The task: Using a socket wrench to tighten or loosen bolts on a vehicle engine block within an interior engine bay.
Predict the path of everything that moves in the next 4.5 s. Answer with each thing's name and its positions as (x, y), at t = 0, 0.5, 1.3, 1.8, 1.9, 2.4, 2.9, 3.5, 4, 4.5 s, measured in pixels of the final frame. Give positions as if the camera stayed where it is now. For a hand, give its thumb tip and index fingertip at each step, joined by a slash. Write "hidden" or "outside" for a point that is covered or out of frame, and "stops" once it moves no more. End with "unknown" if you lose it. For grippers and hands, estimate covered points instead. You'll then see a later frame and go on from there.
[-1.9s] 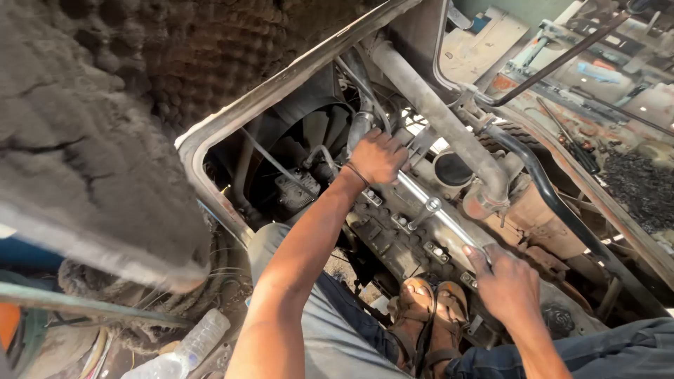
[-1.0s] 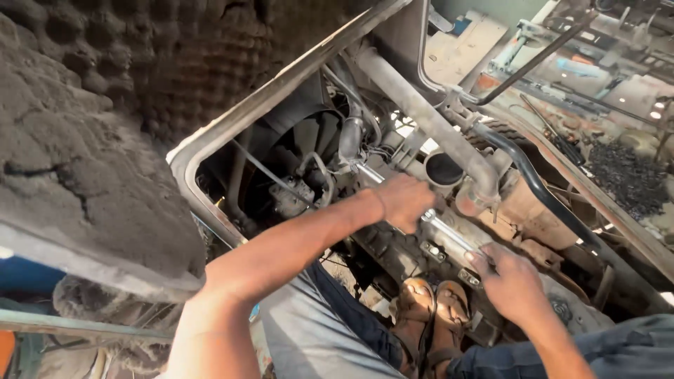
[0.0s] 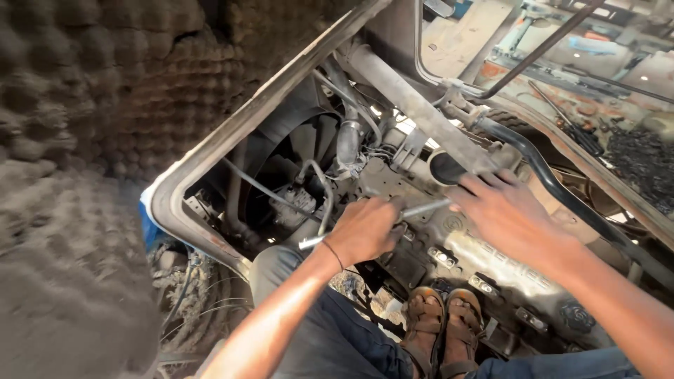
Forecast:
chrome T-handle socket wrench: (402, 215) (390, 211) (392, 203) (383, 197) (380, 197) (383, 194) (388, 205) (353, 184) (363, 195) (368, 194)
left hand: (393, 234)/(396, 214) (391, 234)/(384, 213) (398, 219)/(384, 207) (354, 220)/(346, 223) (348, 225)/(342, 220) (349, 214)/(339, 210) (398, 222)/(381, 186) (358, 195)/(350, 190) (370, 207)/(357, 209) (359, 201)/(355, 193)
right hand: (475, 216)/(451, 189) (451, 189)/(419, 170) (446, 178)/(411, 158) (425, 171)/(434, 162) (425, 171)/(428, 157) (433, 186)/(437, 171) (434, 195)/(434, 182) (389, 164)/(387, 151) (388, 172)/(378, 159) (398, 197)/(410, 184)

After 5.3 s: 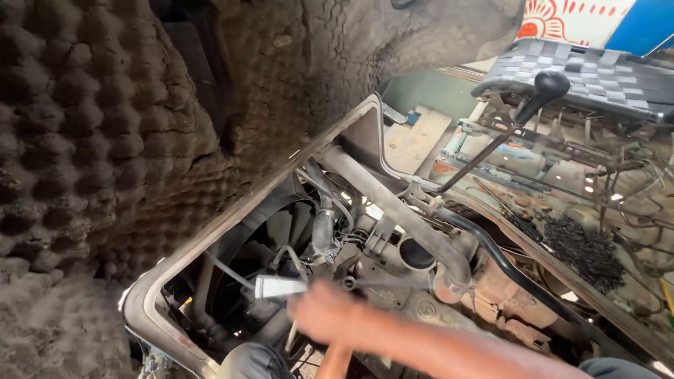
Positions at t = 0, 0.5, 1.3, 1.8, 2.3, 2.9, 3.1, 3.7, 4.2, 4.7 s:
chrome T-handle socket wrench: (349, 284) (353, 285) (337, 287) (328, 288) (338, 305) (331, 270) (328, 269) (338, 279) (346, 282) (315, 255)
left hand: (356, 270)/(352, 259) (363, 268)/(361, 263) (359, 285)/(355, 265) (344, 273)/(334, 259) (353, 285)/(349, 265) (347, 265)/(337, 251) (344, 258)/(337, 250) (353, 277)/(349, 257) (354, 265)/(337, 252) (318, 267)/(319, 277)
right hand: (310, 317)/(300, 303) (350, 338)/(328, 346) (374, 298)/(373, 298) (389, 289)/(387, 286) (309, 302)/(311, 264) (334, 283)/(328, 251) (331, 280)/(324, 247) (368, 264)/(389, 260) (336, 260)/(342, 264) (312, 278)/(314, 275)

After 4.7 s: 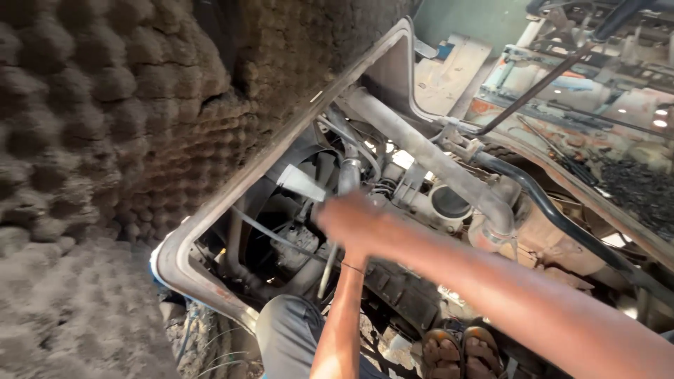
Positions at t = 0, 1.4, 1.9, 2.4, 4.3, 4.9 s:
chrome T-handle socket wrench: (335, 202) (352, 211) (345, 213) (344, 209) stops
left hand: (339, 215)/(340, 225) (363, 203)/(347, 184) (364, 192)/(319, 177) (363, 198)/(357, 181) (350, 198)/(343, 193) (362, 191)/(338, 175)
right hand: (334, 228)/(337, 224) (358, 147)/(371, 151) (372, 284)/(386, 283) unknown

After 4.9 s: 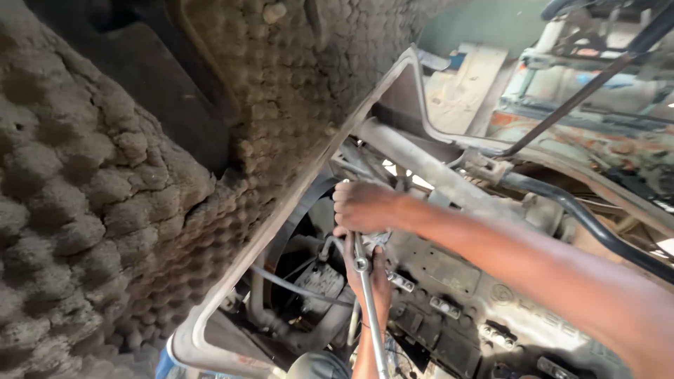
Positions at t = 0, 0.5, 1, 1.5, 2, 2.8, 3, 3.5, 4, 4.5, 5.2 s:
chrome T-handle socket wrench: (362, 264) (358, 245) (394, 282) (393, 298) (366, 293) (368, 281) (369, 289) (361, 261) (350, 271) (360, 262) (369, 262)
left hand: (378, 247)/(350, 231) (373, 262)/(348, 238) (373, 256)/(360, 231) (367, 256)/(344, 234) (374, 246)/(367, 226) (367, 286)/(373, 254) (380, 278)/(347, 255) (383, 313)/(347, 286) (330, 327)/(322, 308) (335, 286)/(308, 276) (304, 282)/(327, 279)
right hand: (346, 226)/(347, 212) (346, 190)/(361, 187) (458, 305)/(474, 286) (438, 345)/(450, 355) unknown

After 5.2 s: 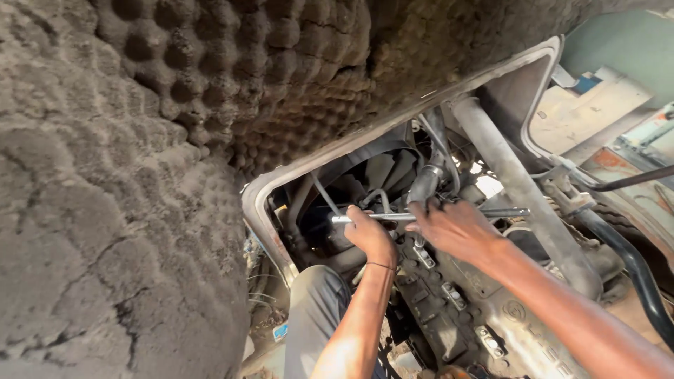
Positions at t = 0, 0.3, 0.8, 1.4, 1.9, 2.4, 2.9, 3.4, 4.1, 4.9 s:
chrome T-handle socket wrench: (419, 216) (425, 218) (429, 224) (409, 246) (386, 227) (406, 216) (409, 179) (443, 230) (443, 249) (432, 233)
left hand: (350, 208)/(370, 215) (365, 199)/(386, 207) (375, 183)/(376, 190) (413, 168)/(412, 177) (433, 184)/(419, 186) (443, 192)/(431, 190) (413, 203)/(404, 180) (445, 237)/(444, 228) (453, 266)/(456, 254) (422, 255)/(419, 249)
right hand: (414, 230)/(420, 202) (443, 234)/(462, 224) (469, 257)/(483, 259) (396, 292)/(397, 302) (339, 260)/(335, 268) (329, 242)/(327, 243) (364, 208)/(362, 203) (452, 307)/(472, 295) (430, 262)/(432, 243) (484, 241)/(484, 197)

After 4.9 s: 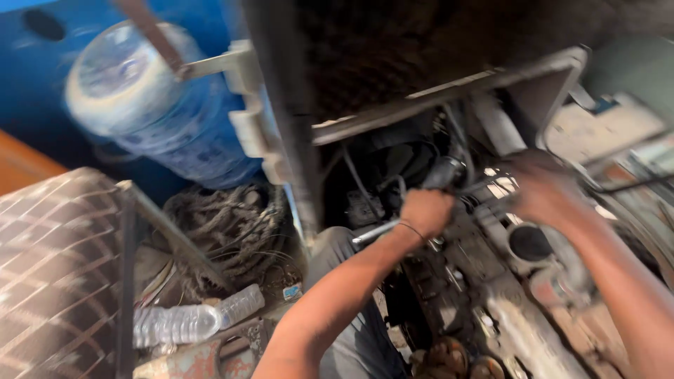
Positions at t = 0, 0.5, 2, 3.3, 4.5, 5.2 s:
chrome T-handle socket wrench: (455, 194) (453, 195) (527, 245) (480, 272) (475, 251) (462, 166)
left hand: (444, 211)/(442, 208) (446, 203)/(441, 201) (466, 221)/(472, 208) (473, 216)/(467, 206) (463, 193)/(460, 199) (439, 188)/(438, 194)
right hand: (500, 202)/(505, 163) (479, 198)/(485, 189) (610, 291)/(628, 295) (483, 354)/(503, 367) (537, 331)/(527, 319) (525, 140)/(511, 131)

